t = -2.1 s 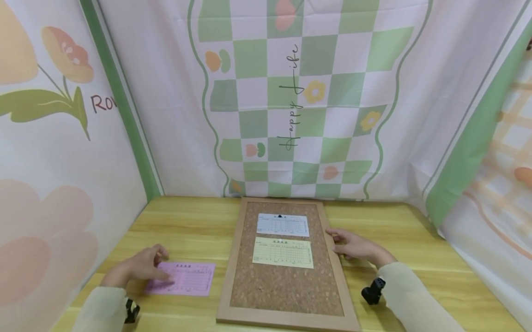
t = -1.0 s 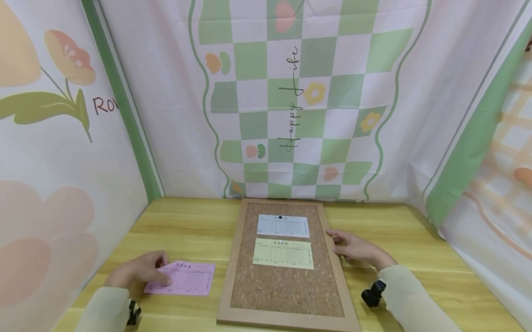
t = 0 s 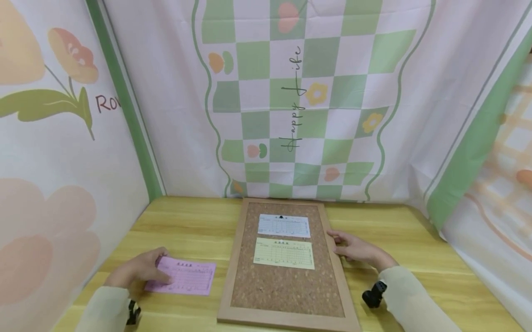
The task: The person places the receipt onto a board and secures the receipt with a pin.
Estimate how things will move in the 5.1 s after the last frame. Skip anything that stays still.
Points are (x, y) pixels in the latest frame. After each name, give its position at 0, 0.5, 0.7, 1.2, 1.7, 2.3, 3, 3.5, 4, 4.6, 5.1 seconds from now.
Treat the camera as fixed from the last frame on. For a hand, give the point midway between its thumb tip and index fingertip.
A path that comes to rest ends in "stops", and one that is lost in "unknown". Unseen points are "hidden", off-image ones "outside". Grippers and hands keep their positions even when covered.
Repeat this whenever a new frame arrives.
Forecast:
pink paper receipt: (181, 277) (181, 275) (180, 273) (182, 266) (184, 260) (200, 254) (222, 253) (240, 254) (256, 253) (269, 258) (270, 260)
left hand: (182, 271) (181, 269) (178, 266) (179, 257) (179, 249) (196, 242) (218, 242) (235, 242) (249, 240) (261, 245) (262, 243)
right hand: (341, 240) (341, 240) (341, 240) (342, 240) (341, 240) (341, 241) (339, 237) (332, 238) (322, 244) (313, 259) (315, 266)

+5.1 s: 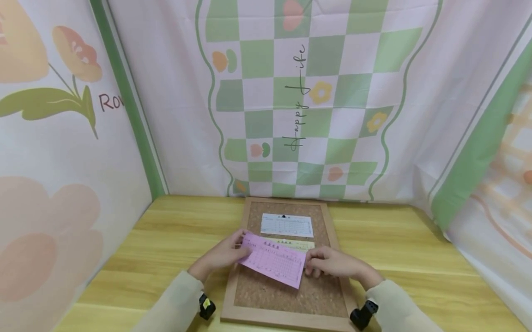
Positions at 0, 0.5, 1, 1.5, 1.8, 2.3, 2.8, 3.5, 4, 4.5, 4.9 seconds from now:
pink paper receipt: (273, 260) (275, 257) (284, 266) (288, 282) (287, 285) stops
left hand: (265, 243) (266, 245) (267, 255) (272, 269) (272, 272) (272, 275) (271, 275) (267, 283) stops
right hand: (318, 266) (317, 264) (327, 271) (332, 286) (332, 289) (331, 290) (331, 290) (331, 290) (331, 288) (339, 279) (359, 273)

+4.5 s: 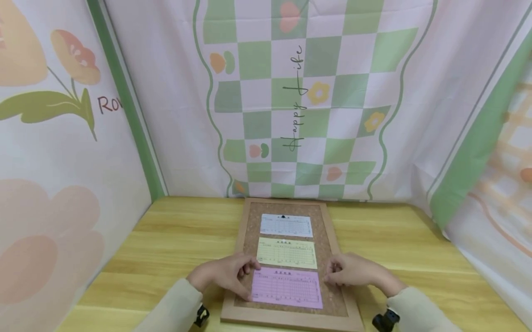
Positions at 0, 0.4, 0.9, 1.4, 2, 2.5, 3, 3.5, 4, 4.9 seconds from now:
small clear push pin: hidden hidden hidden hidden (375, 285) (372, 283) (366, 278) (354, 269) (336, 266) (304, 261)
right hand: (339, 278) (358, 272) (383, 277) (390, 285) (387, 285) (386, 283) (380, 278) (366, 269) (348, 264) (317, 261)

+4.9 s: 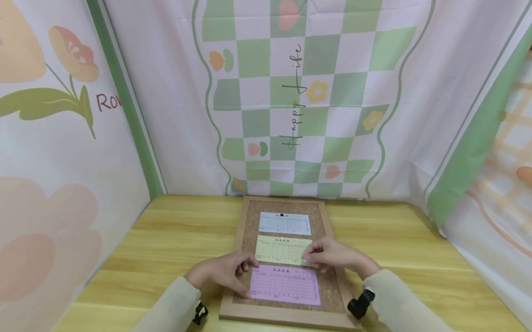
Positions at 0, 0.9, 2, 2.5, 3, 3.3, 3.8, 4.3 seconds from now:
small clear push pin: (303, 258) (281, 265) stops
right hand: (315, 259) (294, 265) stops

